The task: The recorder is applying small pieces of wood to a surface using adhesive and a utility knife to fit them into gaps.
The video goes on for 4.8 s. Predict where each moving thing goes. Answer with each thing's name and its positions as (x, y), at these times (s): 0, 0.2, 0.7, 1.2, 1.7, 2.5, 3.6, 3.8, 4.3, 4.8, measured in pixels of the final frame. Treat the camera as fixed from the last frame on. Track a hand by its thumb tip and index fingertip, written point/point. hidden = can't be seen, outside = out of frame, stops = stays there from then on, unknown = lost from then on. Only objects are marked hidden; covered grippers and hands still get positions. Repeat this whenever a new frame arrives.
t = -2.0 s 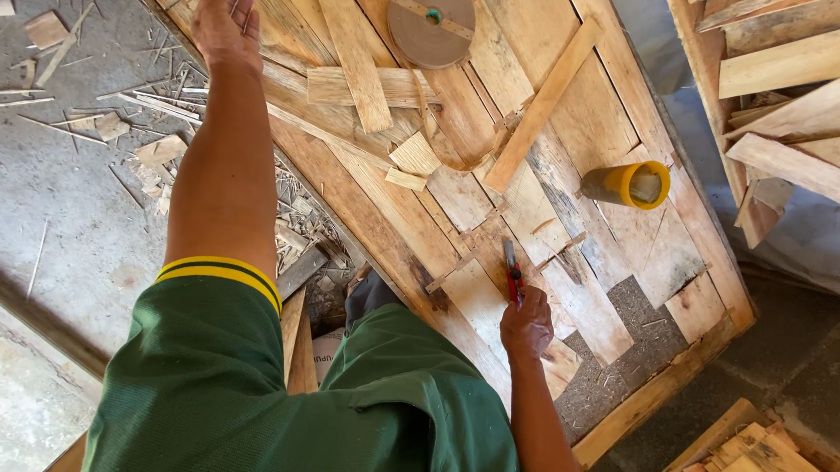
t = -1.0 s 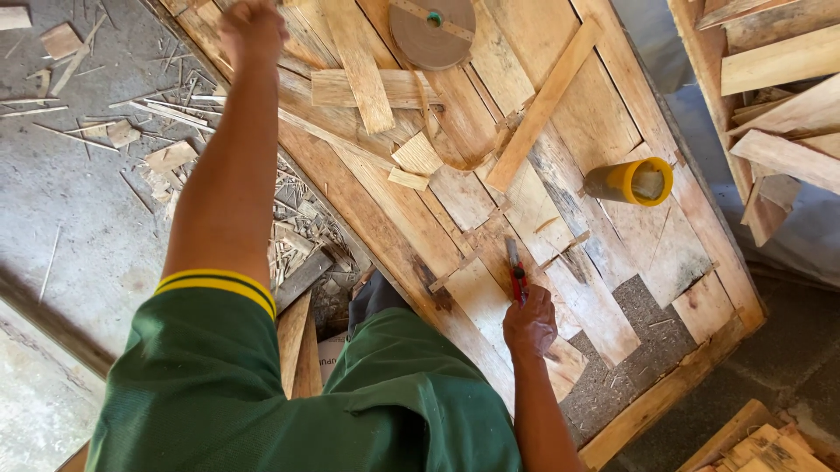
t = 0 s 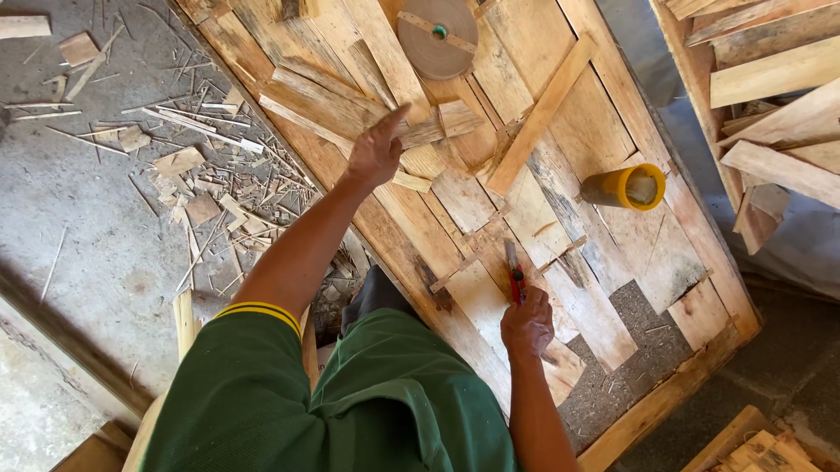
red utility knife: (516, 275) (515, 275) (521, 277) (522, 282) (535, 298) (619, 400) (658, 405) (664, 394) (655, 373) (644, 363)
narrow pale veneer strip: (371, 75) (371, 75) (368, 65) (364, 55) (387, 105) (585, 334) (653, 368) (663, 358) (686, 322) (673, 321)
left hand: (393, 133)/(403, 99) (370, 94)/(371, 57) (362, 41)/(361, 7) (341, 27)/(334, 10) (321, 76)/(306, 67) (552, 293)/(550, 279) (644, 341)/(646, 336) (653, 332)/(656, 329) (654, 297)/(659, 295) (647, 293)/(650, 290)
right hand: (514, 307)/(527, 291) (514, 307)/(526, 291) (523, 308)/(532, 293) (526, 314)/(531, 300) (534, 324)/(548, 303) (598, 373)/(601, 365) (646, 392)/(654, 392) (653, 384)/(660, 383) (660, 378)/(666, 372) (650, 372)/(648, 362)

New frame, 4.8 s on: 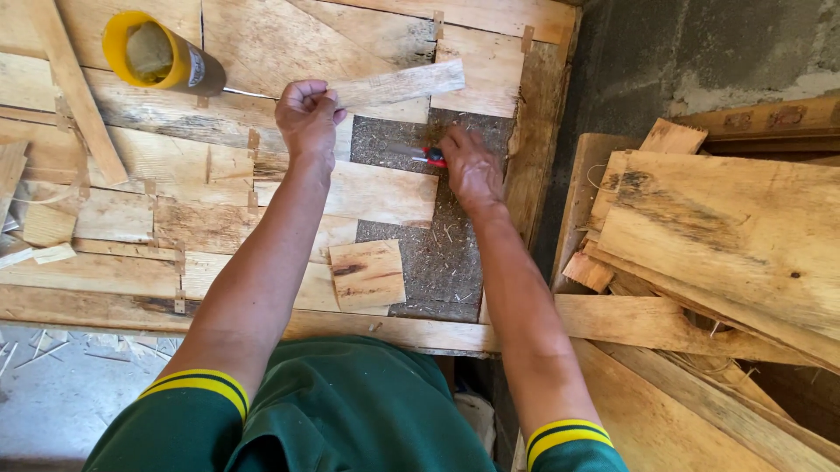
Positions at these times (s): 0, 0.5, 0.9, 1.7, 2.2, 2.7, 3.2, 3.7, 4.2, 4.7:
red utility knife: (436, 157) (504, 187) (533, 134) (531, 160) (516, 170) (510, 171) (511, 170) (508, 166) (510, 170) (517, 166)
narrow pale veneer strip: (391, 87) (443, 123) (444, 125) (421, 158) (425, 163) (423, 163) (423, 162) (421, 159) (422, 161) (441, 173)
left hand: (334, 90)/(327, 86) (393, 111)/(392, 104) (399, 113)/(396, 106) (375, 134)/(377, 128) (374, 144)/(380, 118) (375, 143)/(382, 118) (371, 144)/(381, 116) (371, 140)/(379, 113) (373, 138)/(381, 114) (437, 140)/(444, 140)
right hand: (453, 159)/(441, 151) (495, 180)/(494, 184) (511, 142)/(519, 148) (526, 177)/(524, 167) (515, 197)/(530, 161) (513, 201)/(525, 162) (511, 203)/(528, 164) (509, 202)/(524, 162) (509, 196)/(523, 159) (517, 192)/(530, 160)

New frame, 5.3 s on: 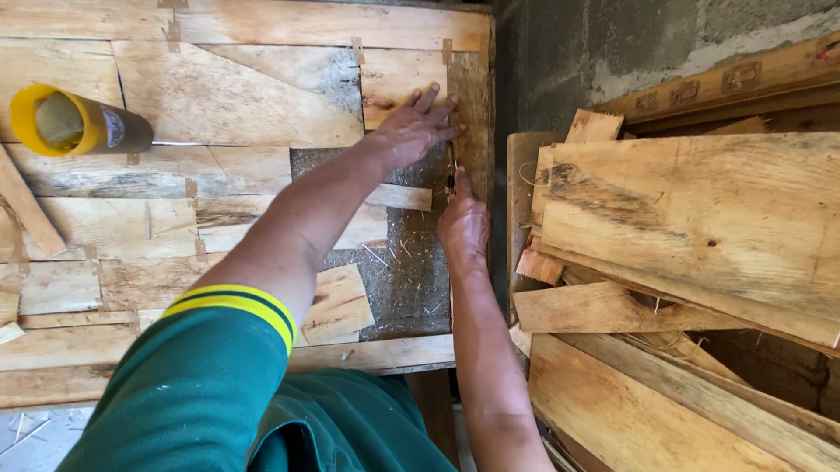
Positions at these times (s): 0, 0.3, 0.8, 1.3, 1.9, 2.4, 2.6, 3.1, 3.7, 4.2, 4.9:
red utility knife: (451, 176) (451, 175) (451, 191) (481, 245) (465, 211) (471, 185) (475, 167) (469, 151) stops
narrow pale veneer strip: (386, 195) (386, 195) (386, 195) (386, 195) (375, 202) (378, 188) (389, 161) (397, 154) stops
left hand: (422, 138)/(464, 124) (414, 137)/(463, 124) (417, 139)/(462, 123) (415, 164)/(456, 147) (347, 213)/(349, 192) (340, 191)/(352, 184) (350, 166)/(359, 156) (360, 154)/(369, 145) (359, 158)/(366, 149) (340, 169)/(348, 160) (341, 168)/(348, 151)
right hand: (457, 202)/(461, 169) (457, 199)/(462, 165) (454, 227)/(457, 185) (473, 261)/(497, 237) (450, 218)/(472, 207) (455, 192)/(463, 194) (455, 174)/(465, 175) (450, 161)/(464, 165) stops

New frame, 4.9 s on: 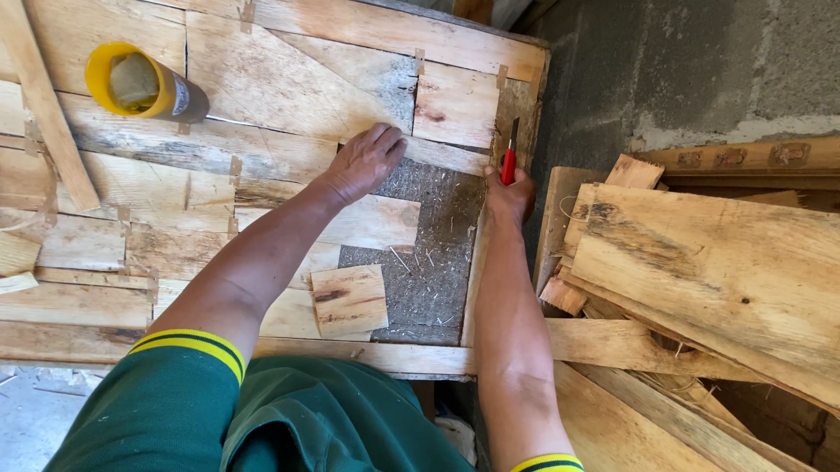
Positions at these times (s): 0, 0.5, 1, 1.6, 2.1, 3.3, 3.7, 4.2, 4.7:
red utility knife: (509, 159) (511, 158) (508, 158) (515, 162) (452, 174) (403, 165) (399, 163) (399, 164) (397, 173)
left hand: (390, 157)/(399, 142) (389, 158)/(401, 142) (394, 160)/(399, 148) (389, 163)/(398, 146) (381, 169)/(385, 157) (380, 167)/(392, 140) (377, 170)/(390, 143) (368, 171)/(383, 151) (373, 168)/(389, 141)
right hand: (487, 168)/(499, 171) (488, 167)/(503, 167) (486, 166)/(500, 172) (492, 163)/(508, 163) (449, 187)/(464, 158) (402, 188)/(410, 162) (401, 187)/(405, 158) (407, 194)/(408, 164) (405, 202)/(406, 169)

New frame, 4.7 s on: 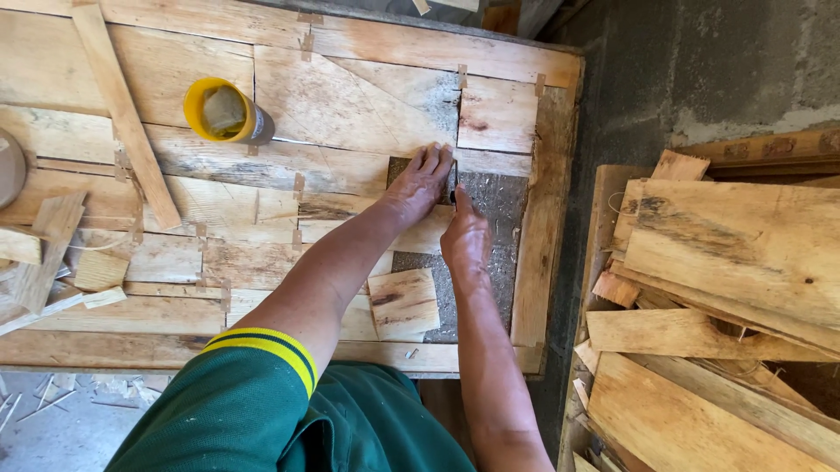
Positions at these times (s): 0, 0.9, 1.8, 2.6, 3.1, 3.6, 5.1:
red utility knife: (454, 191) (460, 186) (457, 175) (456, 180) (460, 213) (469, 278) (479, 275)
left hand: (427, 187)/(442, 160) (428, 184)/(440, 158) (431, 188)/(442, 162) (431, 186)/(444, 157) (434, 190)/(442, 162) (434, 166)/(443, 163) (450, 203)/(460, 165)
right hand: (462, 219)/(461, 187) (461, 205)/(470, 178) (464, 203)/(465, 173) (462, 202)/(464, 177) (462, 227)/(467, 201) (471, 292)/(476, 282) (472, 206)/(497, 174)

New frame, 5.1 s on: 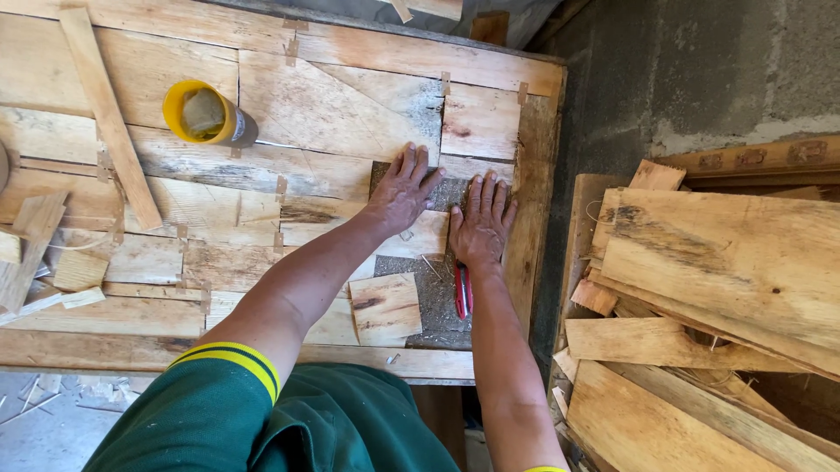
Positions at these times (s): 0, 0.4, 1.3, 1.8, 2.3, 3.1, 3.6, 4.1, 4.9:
red utility knife: (462, 279) (462, 279) (462, 279) (462, 279) (462, 279) (462, 279) (463, 278) (483, 200) (471, 169)
left hand: (434, 204)/(444, 167) (431, 200)/(443, 164) (423, 201)/(441, 169) (427, 200)/(445, 165) (425, 197)/(446, 162) (439, 161)/(446, 149) (446, 170)/(447, 153) (447, 165)/(454, 144) (445, 155)/(447, 140)
right hand: (456, 207)/(482, 176) (459, 206)/(479, 173) (459, 203)/(483, 168) (477, 204)/(502, 176) (477, 206)/(503, 175) (480, 232)/(492, 215) (460, 285)/(473, 272) (508, 207)/(492, 196) (495, 182)/(480, 168)

